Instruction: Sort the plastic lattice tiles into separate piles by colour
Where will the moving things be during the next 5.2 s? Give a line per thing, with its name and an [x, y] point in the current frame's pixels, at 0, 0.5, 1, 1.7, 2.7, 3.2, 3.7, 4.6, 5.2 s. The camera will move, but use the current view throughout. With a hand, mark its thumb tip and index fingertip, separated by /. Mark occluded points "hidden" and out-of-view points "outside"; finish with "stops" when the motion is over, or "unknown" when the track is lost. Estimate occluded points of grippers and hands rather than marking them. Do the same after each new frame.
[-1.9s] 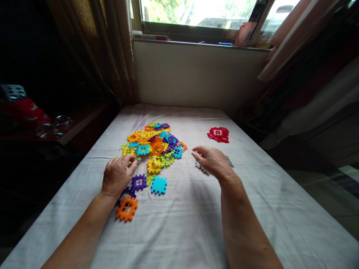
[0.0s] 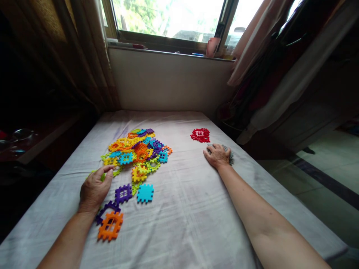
orange window tile: [111, 226] [111, 226] [114, 223] [120, 194] stops
solid blue tile: [145, 194] [145, 194] [144, 194] [137, 183] stops
purple frame tile: [107, 213] [107, 213] [108, 213] [109, 193] stops
lime green frame tile: hidden hidden hidden [151, 166] [171, 173] stops
lime green lattice tile: hidden hidden hidden hidden [157, 160] [158, 162] [170, 164] [176, 167] [181, 169]
left hand: [110, 171]/[114, 169] [108, 166]/[111, 163] [118, 216]/[116, 185] [77, 162]/[82, 162] [62, 165]/[74, 160] stops
right hand: [205, 150]/[206, 149] [176, 165]/[175, 157] [145, 207]/[144, 182] [155, 168]/[155, 166] [173, 163]/[175, 168] [156, 166]/[155, 166] [172, 163]/[171, 164] [164, 173]/[160, 170] [140, 183]/[139, 181]

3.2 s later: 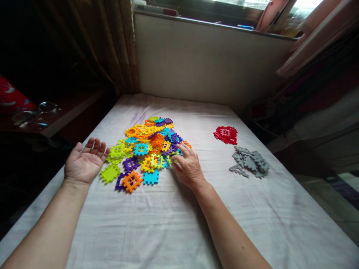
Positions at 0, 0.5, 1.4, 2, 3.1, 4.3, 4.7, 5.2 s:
lime green lattice tile: [174, 158] [189, 163] [196, 168] [201, 171] hidden hidden hidden hidden
lime green lattice tile: hidden hidden [156, 161] [157, 163] [200, 170] [200, 172] [200, 172] hidden
lime green lattice tile: hidden hidden hidden hidden [118, 154] [125, 167] [125, 167] [210, 171]
left hand: [80, 142]/[90, 140] [81, 144]/[91, 140] [81, 142]/[91, 141] [80, 144]/[91, 141] [84, 142]/[90, 141] [86, 141]/[96, 140] stops
right hand: [172, 162]/[171, 160] [191, 162]/[189, 163] [181, 172]/[176, 167] [153, 178]/[152, 175] [203, 163]/[199, 165] [130, 176]/[133, 170] [129, 176]/[133, 168] [212, 177]/[215, 170]

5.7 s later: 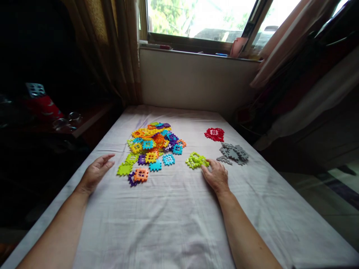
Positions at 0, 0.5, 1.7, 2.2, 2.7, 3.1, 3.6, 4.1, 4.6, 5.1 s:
solid lime green tile: [125, 169] [124, 170] [173, 171] [198, 173] [197, 170] hidden hidden hidden [201, 170] hidden
lime green frame tile: [132, 158] [132, 158] [132, 158] [132, 158] [132, 158] [132, 158] [130, 159] [139, 161] [163, 173] [184, 163]
left hand: [114, 161]/[114, 156] [123, 176]/[121, 167] [164, 175]/[164, 173] [153, 169]/[153, 170] [129, 159]/[129, 158] [133, 163]/[129, 157] [128, 163]/[127, 163] [135, 159]/[132, 160] [159, 170]/[156, 171] [155, 171]/[155, 164]
right hand: [204, 166]/[205, 161] [206, 165]/[206, 161] [181, 172]/[181, 175] [204, 172]/[206, 178] [194, 174]/[191, 166] [193, 171]/[191, 166] [194, 170]/[190, 167] [186, 172]/[182, 169] [170, 176]/[168, 173] [190, 165]/[188, 167]

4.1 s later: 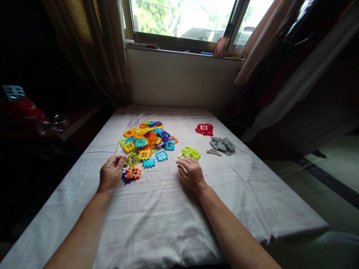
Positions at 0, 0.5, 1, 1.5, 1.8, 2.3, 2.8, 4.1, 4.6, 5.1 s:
lime green frame tile: [132, 159] [156, 169] [176, 158] [191, 160] [191, 160] hidden hidden hidden hidden hidden
lime green lattice tile: hidden hidden hidden hidden [149, 152] [149, 151] [173, 163] [199, 156] stops
blue window tile: [140, 143] [140, 143] [140, 143] [140, 143] [140, 143] [140, 143] [140, 143] [143, 142] [145, 159] hidden
yellow window tile: [145, 154] [145, 154] [145, 154] [142, 152] [132, 156] [131, 157] [129, 158] hidden hidden hidden
left hand: [127, 157]/[126, 159] [152, 165]/[150, 167] [148, 167]/[149, 160] [144, 170]/[145, 159] [134, 167]/[132, 163] [148, 153]/[145, 155] [166, 162]/[166, 162] [142, 147]/[143, 140] [144, 159]/[145, 156] [151, 162]/[150, 161]
right hand: [179, 165]/[174, 163] [163, 170]/[162, 168] [182, 159]/[180, 161] [197, 157]/[196, 157] [197, 157]/[195, 157] [195, 157]/[192, 157] [181, 163]/[179, 156] [205, 158]/[205, 154] [202, 157]/[200, 155] [201, 157]/[199, 155]

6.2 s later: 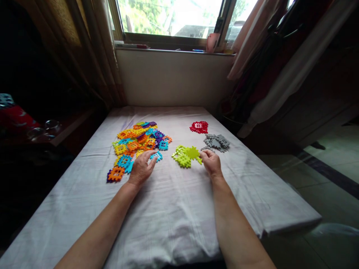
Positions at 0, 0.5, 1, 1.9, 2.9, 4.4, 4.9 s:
lime green lattice tile: hidden hidden hidden hidden hidden [174, 156] [187, 157]
left hand: [156, 158]/[157, 153] [142, 166]/[142, 163] [141, 154]/[138, 147] [136, 147]/[136, 148] [137, 152]/[137, 150] [168, 153]/[168, 158] [140, 149]/[137, 144]
right hand: [198, 153]/[197, 156] [201, 157]/[201, 156] [200, 155]/[198, 156] [204, 151]/[202, 152] [201, 152]/[199, 153] [180, 157]/[179, 155] [196, 153]/[195, 151]

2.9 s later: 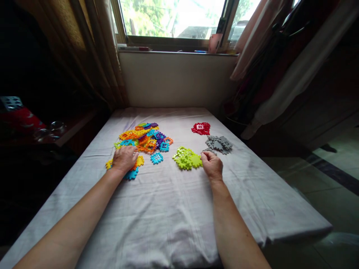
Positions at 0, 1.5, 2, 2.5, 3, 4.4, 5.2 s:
lime green lattice tile: hidden [175, 157] [188, 159] hidden hidden hidden hidden
left hand: [138, 153]/[139, 151] [169, 154]/[168, 159] [141, 150]/[139, 145] [119, 149]/[119, 152] [116, 150]/[114, 146] [138, 165]/[143, 161] [116, 156]/[119, 155]
right hand: [202, 154]/[200, 155] [180, 159]/[179, 157] [197, 155]/[196, 153] [192, 156]/[190, 155] [194, 156]/[192, 155] [159, 154]/[157, 148] [144, 155]/[145, 154]

